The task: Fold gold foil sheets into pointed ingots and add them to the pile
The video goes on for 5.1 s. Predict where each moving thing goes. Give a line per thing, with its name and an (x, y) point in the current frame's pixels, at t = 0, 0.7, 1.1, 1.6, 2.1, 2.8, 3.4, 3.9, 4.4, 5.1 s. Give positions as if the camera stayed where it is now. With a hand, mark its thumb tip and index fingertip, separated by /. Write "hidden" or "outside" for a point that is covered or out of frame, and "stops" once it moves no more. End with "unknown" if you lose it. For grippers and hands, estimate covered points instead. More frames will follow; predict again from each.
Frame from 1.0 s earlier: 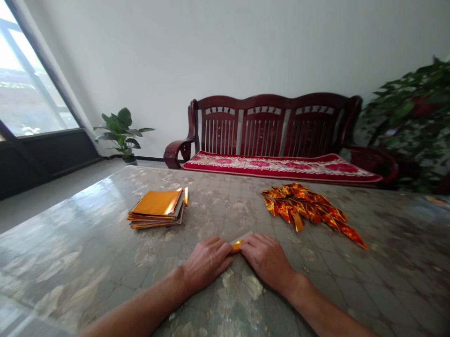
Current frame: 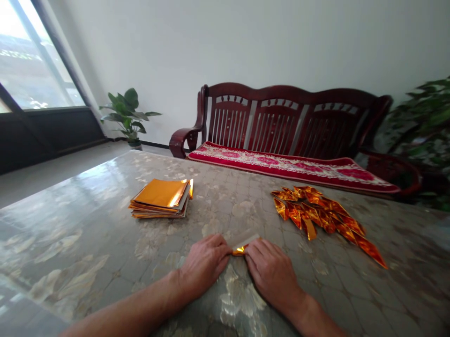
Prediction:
left hand: (228, 254)/(234, 257) (222, 254)/(234, 258) (221, 254)/(234, 256) (229, 248)/(229, 255) (230, 247)/(227, 253) (227, 246)/(227, 251) (229, 246)/(230, 247) (234, 249)/(234, 253) (231, 262)/(236, 257) (227, 266)/(238, 254)
right hand: (249, 252)/(248, 259) (247, 250)/(249, 256) (247, 248)/(248, 255) (248, 248)/(248, 254) (248, 247)/(248, 253) stops

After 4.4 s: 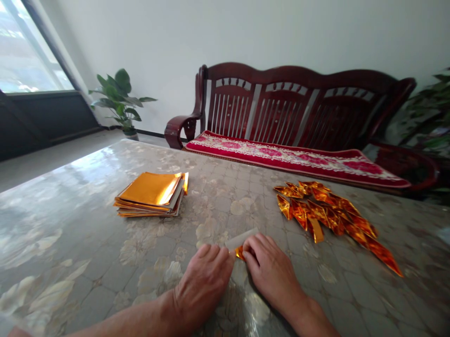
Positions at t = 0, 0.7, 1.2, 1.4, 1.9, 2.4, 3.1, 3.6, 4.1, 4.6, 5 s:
left hand: (227, 267)/(233, 262) (222, 272)/(236, 259) (220, 275)/(234, 259) (218, 273)/(234, 257) (219, 273)/(232, 260) (220, 270)/(232, 261) (222, 269)/(231, 262) (225, 269)/(232, 265) (231, 271)/(236, 265) stops
right hand: (248, 250)/(246, 255) (247, 249)/(245, 254) (247, 249)/(245, 254) (247, 248)/(245, 254) (245, 249)/(245, 254) (243, 249)/(244, 253) (247, 258)/(237, 251) (253, 258)/(240, 256) (245, 251)/(246, 256) (256, 256)/(251, 255) (249, 255)/(239, 249)

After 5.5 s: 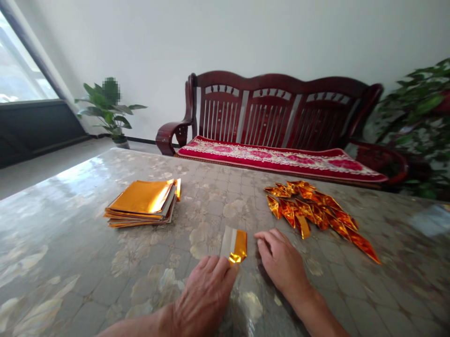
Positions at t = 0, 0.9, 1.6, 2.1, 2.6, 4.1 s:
gold foil sheet: (236, 251) (240, 252) (244, 259) (244, 258) (245, 263) (242, 273)
left hand: (228, 285)/(238, 274) (232, 281)/(236, 282) (235, 276)/(248, 263) (238, 273)/(247, 264) (237, 269)/(246, 260) (240, 269)/(241, 261)
right hand: (263, 239)/(256, 238) (250, 235)/(245, 233) (249, 233)/(247, 238) (248, 242)/(245, 238) (245, 240)/(245, 242) (241, 244)/(238, 248)

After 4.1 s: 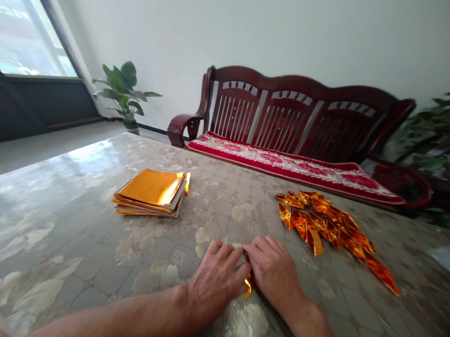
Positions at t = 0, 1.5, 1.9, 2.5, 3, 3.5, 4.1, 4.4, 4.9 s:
gold foil sheet: (248, 283) (250, 274) (249, 274) (249, 275) (248, 277) (248, 277) (247, 272) (247, 276) (251, 274)
left hand: (247, 277)/(247, 269) (245, 286)/(246, 251) (244, 286)/(246, 250) (245, 287)/(247, 253) (245, 286)/(247, 257) (246, 287)/(247, 258) (245, 286)/(246, 248) (246, 286)/(250, 259) (247, 286)/(249, 261)
right hand: (249, 251)/(245, 254) (257, 254)/(256, 264) (257, 258)/(253, 266) (257, 260)/(250, 265) (256, 261)/(249, 265) (254, 261)/(249, 266) (253, 265)/(248, 271) (253, 269)/(249, 274) (268, 259)/(254, 256)

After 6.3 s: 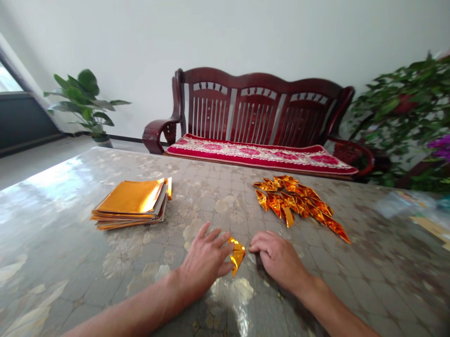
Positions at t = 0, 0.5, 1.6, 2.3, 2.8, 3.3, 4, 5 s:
gold foil sheet: (237, 255) (234, 255) (235, 250) (229, 244) (229, 242) (230, 244) (232, 242) (234, 242)
left hand: (233, 265)/(236, 249) (234, 264)/(235, 251) (234, 259)/(231, 246) (219, 253)/(221, 251) unknown
right hand: (259, 248)/(248, 254) (239, 251)/(241, 248) (242, 260)/(235, 263) (240, 258)/(234, 250) (241, 255)/(235, 250) (241, 255)/(237, 256) (242, 245)/(241, 251) (245, 243)/(242, 242)

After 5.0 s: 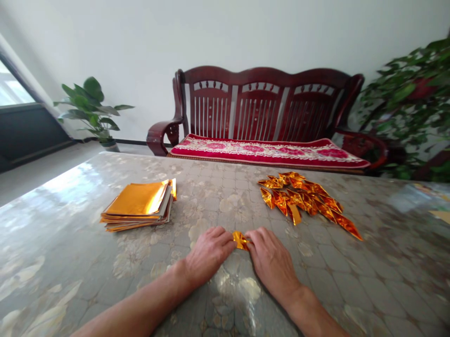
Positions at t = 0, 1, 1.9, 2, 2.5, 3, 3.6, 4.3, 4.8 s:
gold foil sheet: (240, 242) (238, 237) (237, 243) (238, 244) (237, 248) (242, 248) (240, 238) (241, 247) (244, 252)
left hand: (235, 253)/(237, 249) (228, 248)/(230, 249) (234, 245)/(239, 244) (235, 245)/(237, 245) (239, 244)/(239, 248) (234, 241)/(233, 247) (228, 232)/(224, 241) (240, 240)/(241, 250) (242, 238)/(239, 252)

